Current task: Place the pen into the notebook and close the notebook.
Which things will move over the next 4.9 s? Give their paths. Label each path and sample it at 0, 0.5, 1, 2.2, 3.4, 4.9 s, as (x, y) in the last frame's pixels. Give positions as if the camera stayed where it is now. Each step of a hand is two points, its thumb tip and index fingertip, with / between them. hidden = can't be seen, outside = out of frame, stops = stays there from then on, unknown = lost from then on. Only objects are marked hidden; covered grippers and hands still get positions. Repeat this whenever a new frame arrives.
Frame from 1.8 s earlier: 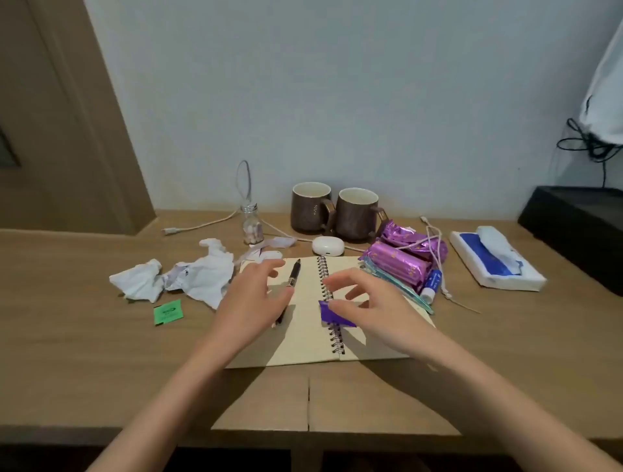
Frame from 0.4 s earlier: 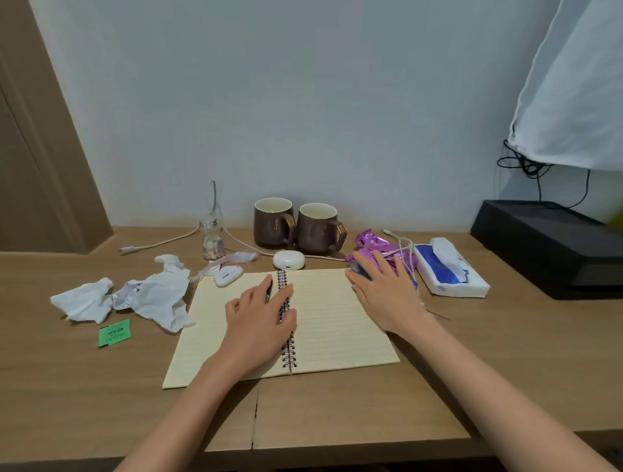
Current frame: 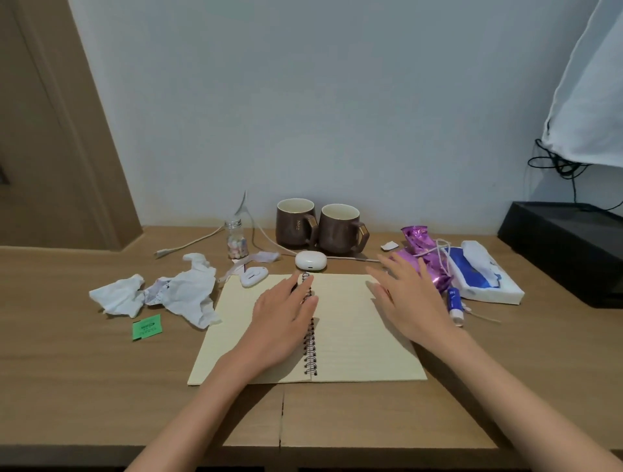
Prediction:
black pen: (275, 305) (275, 305) (275, 305) (367, 274) (336, 278) (314, 305)
spiral notebook with tan cover: (311, 328) (311, 328) (311, 328) (313, 344) (318, 347) (308, 343)
teal comb: (392, 279) (409, 290) stops
large crumpled white tissue: (190, 293) (173, 286) (154, 284) stops
left hand: (313, 294)/(315, 271) (258, 280)/(264, 266) (237, 286)/(239, 265) (324, 288)/(304, 292) (323, 277)/(325, 284) (280, 278)/(286, 268)
right hand: (372, 280)/(365, 262) (307, 312)/(295, 286) (301, 305)/(282, 284) (352, 272)/(354, 252) (330, 269)/(333, 265) (314, 300)/(319, 281)

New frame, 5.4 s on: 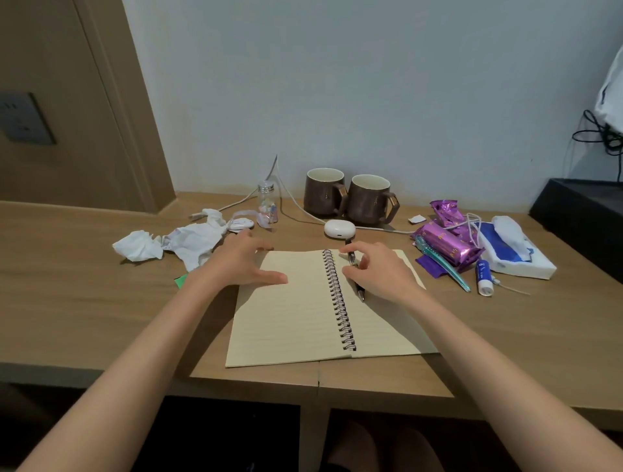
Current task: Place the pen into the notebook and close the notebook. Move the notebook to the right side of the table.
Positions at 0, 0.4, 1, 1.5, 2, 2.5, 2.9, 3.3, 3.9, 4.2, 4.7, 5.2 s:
black pen: (355, 272) (357, 271) (359, 272) (365, 260) (372, 247) (435, 217) (493, 191) (560, 160) (549, 191) (545, 202) (484, 206) (495, 204)
spiral notebook with tan cover: (338, 304) (339, 303) (340, 302) (406, 298) (408, 306) (389, 312) (418, 285) (595, 248) outside (591, 254) (519, 245) (535, 237)
blue and white tissue pack: (514, 247) (514, 247) (514, 247) (514, 247) (514, 247) (514, 247) (514, 247) (512, 248) (510, 250) (477, 244) (468, 242) (468, 242)
left hand: (290, 278)/(275, 248) (276, 254)/(253, 254) (277, 228)/(280, 227) (408, 196)/(388, 191) (392, 291)/(367, 254) (373, 278)/(329, 241) (401, 239)/(354, 198) (477, 214)/(468, 192) (546, 256)/(533, 248) (513, 247)/(499, 245) (502, 244)/(489, 240) (502, 243)/(488, 237)
right hand: (343, 264)/(341, 247) (340, 268)/(341, 248) (355, 261)/(352, 248) (439, 256)/(427, 252) (437, 288)/(434, 287) (416, 304)/(414, 274) (447, 260)/(460, 226) outside outside outside (551, 220)/(543, 210) (495, 256)/(494, 236)

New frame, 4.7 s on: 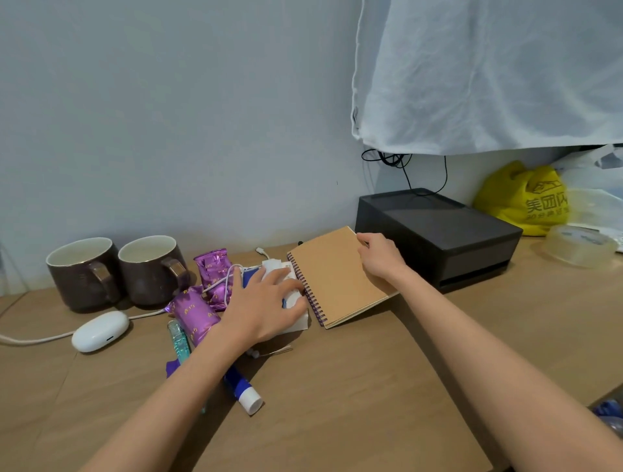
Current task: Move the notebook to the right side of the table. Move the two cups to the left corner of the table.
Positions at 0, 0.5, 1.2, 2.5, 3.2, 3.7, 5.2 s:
spiral notebook with tan cover: (340, 276) (340, 273) (351, 262) (248, 275) stops
brown mug: (85, 273) (85, 273) (85, 273) (78, 276) (10, 237) outside outside
blue and white tissue pack: (279, 296) (279, 296) (281, 295) (290, 287) stops
left hand: (304, 296)/(306, 282) (304, 294)/(304, 279) (308, 278)/(305, 267) (35, 352)/(48, 323) outside outside outside
right hand: (360, 244)/(354, 233) (310, 304)/(312, 276) (330, 285)/(332, 264) (84, 273)/(95, 276) (27, 229)/(31, 245) outside outside

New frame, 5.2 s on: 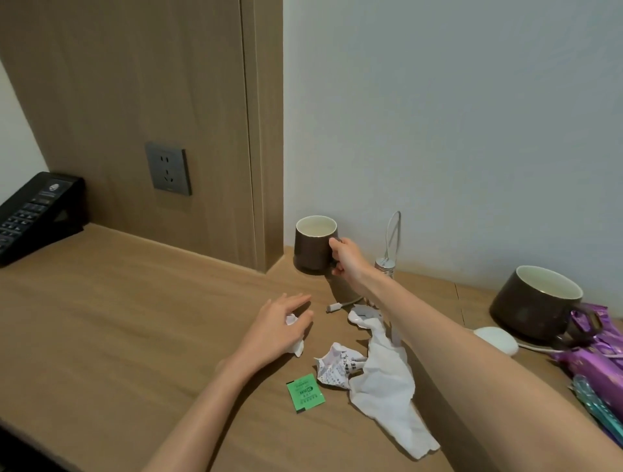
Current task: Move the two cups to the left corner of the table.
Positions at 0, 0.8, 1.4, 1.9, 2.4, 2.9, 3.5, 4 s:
brown mug: (535, 304) (535, 304) (535, 304) (535, 304) (537, 293) (438, 249) (301, 267) (293, 270)
small crumpled white tissue: (295, 336) (345, 341) (337, 340) (331, 340) stops
left hand: (312, 308)/(313, 287) (361, 317)/(363, 300) (406, 256)/(421, 239) (529, 285)/(500, 267) (530, 262)/(535, 276) (426, 214)/(428, 221) (282, 245)/(283, 240) (273, 251)/(277, 246)
right hand: (332, 241)/(326, 247) (340, 240)/(337, 240) (493, 235)/(476, 223) (591, 307)/(589, 311) (578, 291)/(592, 311) (485, 244)/(507, 265) (331, 259)/(336, 274) (320, 260)/(325, 275)

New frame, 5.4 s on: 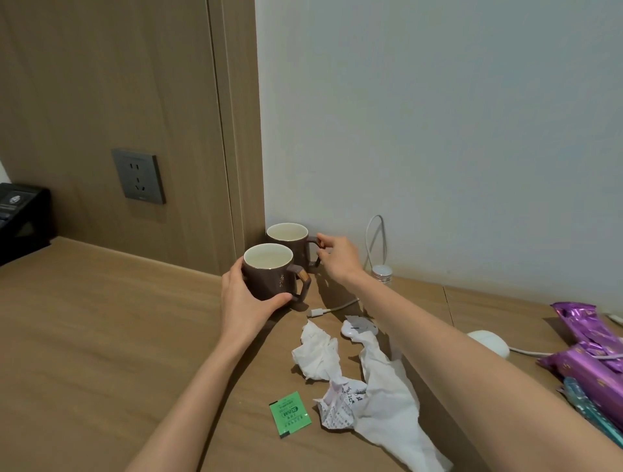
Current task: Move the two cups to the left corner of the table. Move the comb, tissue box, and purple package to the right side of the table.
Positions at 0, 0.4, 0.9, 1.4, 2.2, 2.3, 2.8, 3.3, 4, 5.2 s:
teal comb: (592, 412) (592, 412) (592, 412) (600, 424) outside outside outside outside stops
shiny purple package: (590, 379) (590, 379) (590, 379) (590, 379) (590, 379) (590, 379) (618, 403) outside outside outside
left hand: (291, 295)/(246, 255) (288, 285)/(235, 241) (464, 326)/(470, 295) (483, 406)/(460, 365) (558, 393)/(557, 353) (599, 408)/(620, 364) (613, 420)/outside outside outside outside
right hand: (320, 249)/(319, 236) (350, 245)/(339, 224) outside/(607, 340) outside outside outside outside outside outside outside

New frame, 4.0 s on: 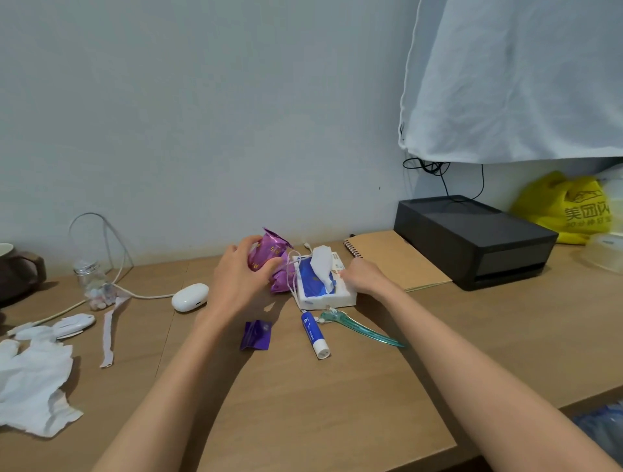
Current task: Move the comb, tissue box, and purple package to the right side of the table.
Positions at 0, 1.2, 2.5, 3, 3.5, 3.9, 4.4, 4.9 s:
teal comb: (362, 329) (362, 329) (362, 329) (362, 329) (362, 329) (362, 329) (362, 329) (376, 335)
blue and white tissue pack: (323, 278) (379, 236) (327, 244) (313, 251) (318, 252) (319, 252) (314, 247) (314, 247)
shiny purple package: (267, 251) (309, 253) (273, 263) (250, 261) (256, 263) (239, 269) (246, 262) (241, 275)
left hand: (280, 255)/(264, 234) (322, 252)/(306, 241) (282, 265)/(267, 251) (259, 262)/(242, 251) (267, 263)/(250, 252) (247, 267)/(226, 258) (255, 263)/(237, 249) (253, 281)/(244, 261)
right hand: (343, 271)/(347, 282) (378, 245)/(394, 243) (347, 237)/(342, 239) (319, 256)/(316, 259) (324, 261)/(323, 260) (324, 260)/(323, 261) (315, 252)/(311, 261) (347, 322)/(357, 307)

